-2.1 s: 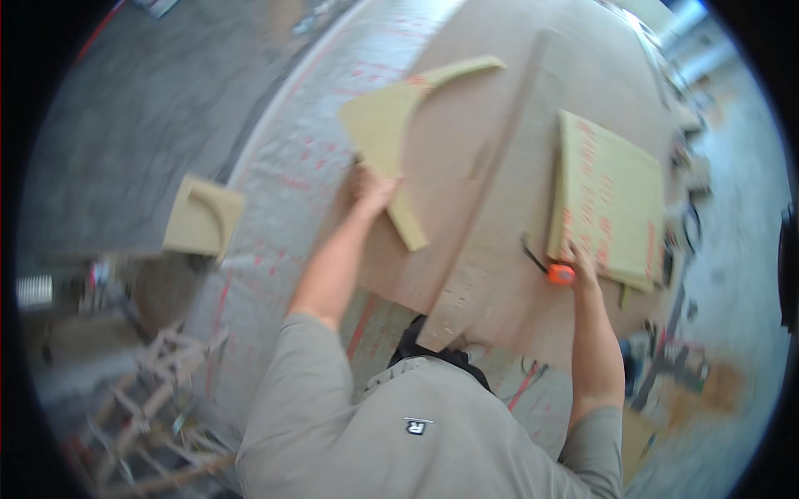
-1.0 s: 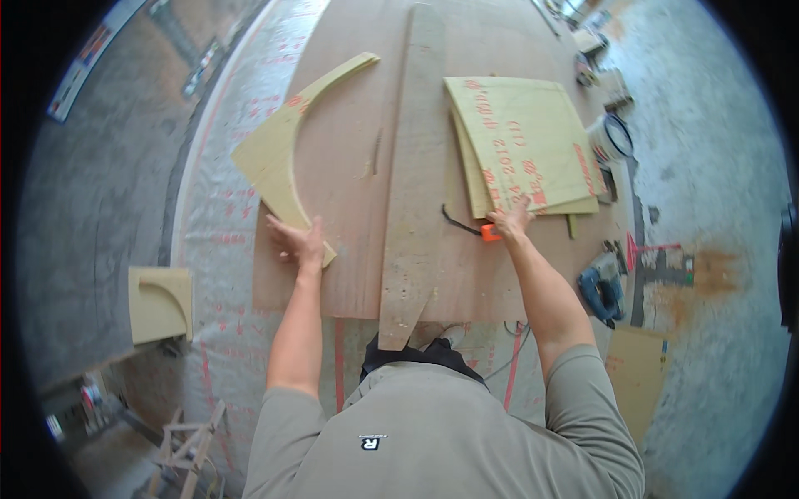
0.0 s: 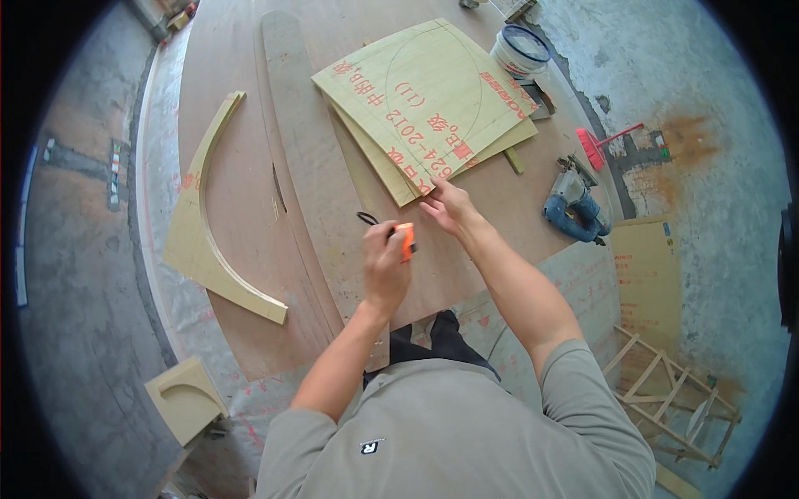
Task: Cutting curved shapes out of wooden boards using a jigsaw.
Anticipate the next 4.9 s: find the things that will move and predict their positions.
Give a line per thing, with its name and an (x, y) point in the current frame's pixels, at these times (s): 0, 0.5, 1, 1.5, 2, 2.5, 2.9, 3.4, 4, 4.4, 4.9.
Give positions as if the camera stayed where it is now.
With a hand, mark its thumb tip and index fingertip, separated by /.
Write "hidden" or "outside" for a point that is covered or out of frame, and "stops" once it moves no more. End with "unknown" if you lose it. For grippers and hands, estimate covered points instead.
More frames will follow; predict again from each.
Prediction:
orange tape measure: (404, 241) (355, 265) (343, 240) stops
square plywood board with penciled curves: (427, 102) (421, 97) (436, 146) (457, 235) (499, 274) (564, 254) (570, 208) (565, 197) (576, 201) (573, 203) (562, 206)
blue and silver jigsaw: (574, 207) (574, 207) (574, 207) (567, 204) (609, 185) (672, 269) (666, 267) (648, 268) (647, 272) (644, 272) (641, 265)
left hand: (403, 248)/(404, 229) (375, 280)/(354, 243) (376, 186)/(392, 174) (416, 325)/(404, 301) (466, 393)/(441, 367) (517, 304)/(512, 288) (538, 245)/(531, 242) (520, 231)/(518, 226) (534, 188)/(516, 170) (548, 177)/(520, 155) (533, 176)/(507, 155)
right hand: (431, 177)/(428, 179) (422, 171)/(421, 182) (436, 254)/(431, 259) (546, 233)/(551, 205) (603, 199)/(601, 189) (676, 269)/(673, 265) (671, 283)/(665, 273) (655, 296)/(649, 284) (659, 297)/(656, 288) (656, 296)/(654, 288) (650, 287)/(647, 279)

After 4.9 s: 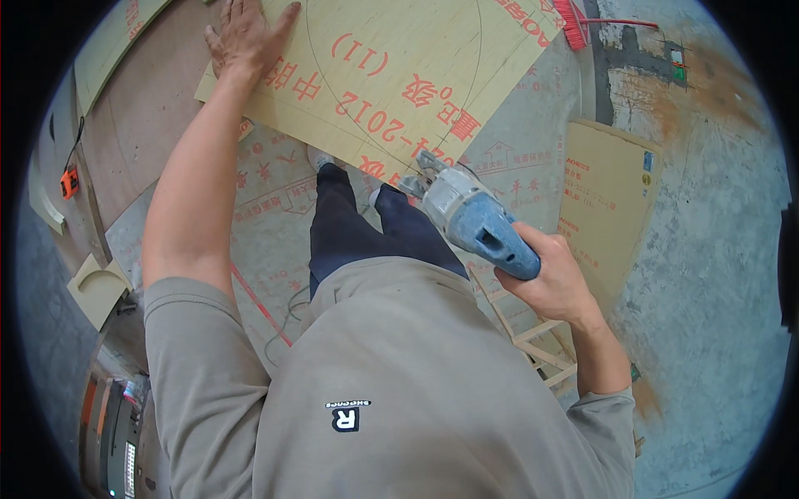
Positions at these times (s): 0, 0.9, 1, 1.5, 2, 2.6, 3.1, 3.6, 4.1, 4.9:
blue and silver jigsaw: (474, 221) (441, 198) (440, 198) (433, 193) (426, 189) (421, 188) (419, 186) (436, 194) (435, 201) (458, 202)
right hand: (501, 273)/(503, 250) (486, 261)/(489, 240) (486, 262)/(488, 241) (482, 261)/(484, 239) (479, 256)/(483, 238) (477, 255)/(482, 238) (476, 255)/(481, 237) (485, 265)/(490, 244) (484, 264)/(489, 241) (507, 263)/(510, 245)

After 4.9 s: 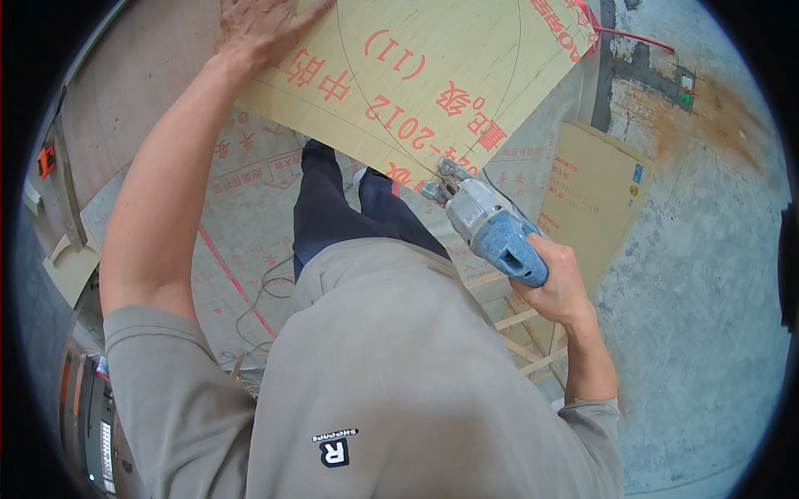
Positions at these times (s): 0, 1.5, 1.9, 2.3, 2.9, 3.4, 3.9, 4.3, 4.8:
blue and silver jigsaw: (491, 227) (486, 225) (482, 223) (480, 220) (475, 218) (473, 217) (470, 216) stops
right hand: (512, 276)/(517, 259) (507, 271)/(513, 258) (501, 270)/(507, 256) (500, 268)/(505, 256) (495, 267)/(501, 254) (494, 267)/(498, 254) (489, 266)/(495, 254) stops

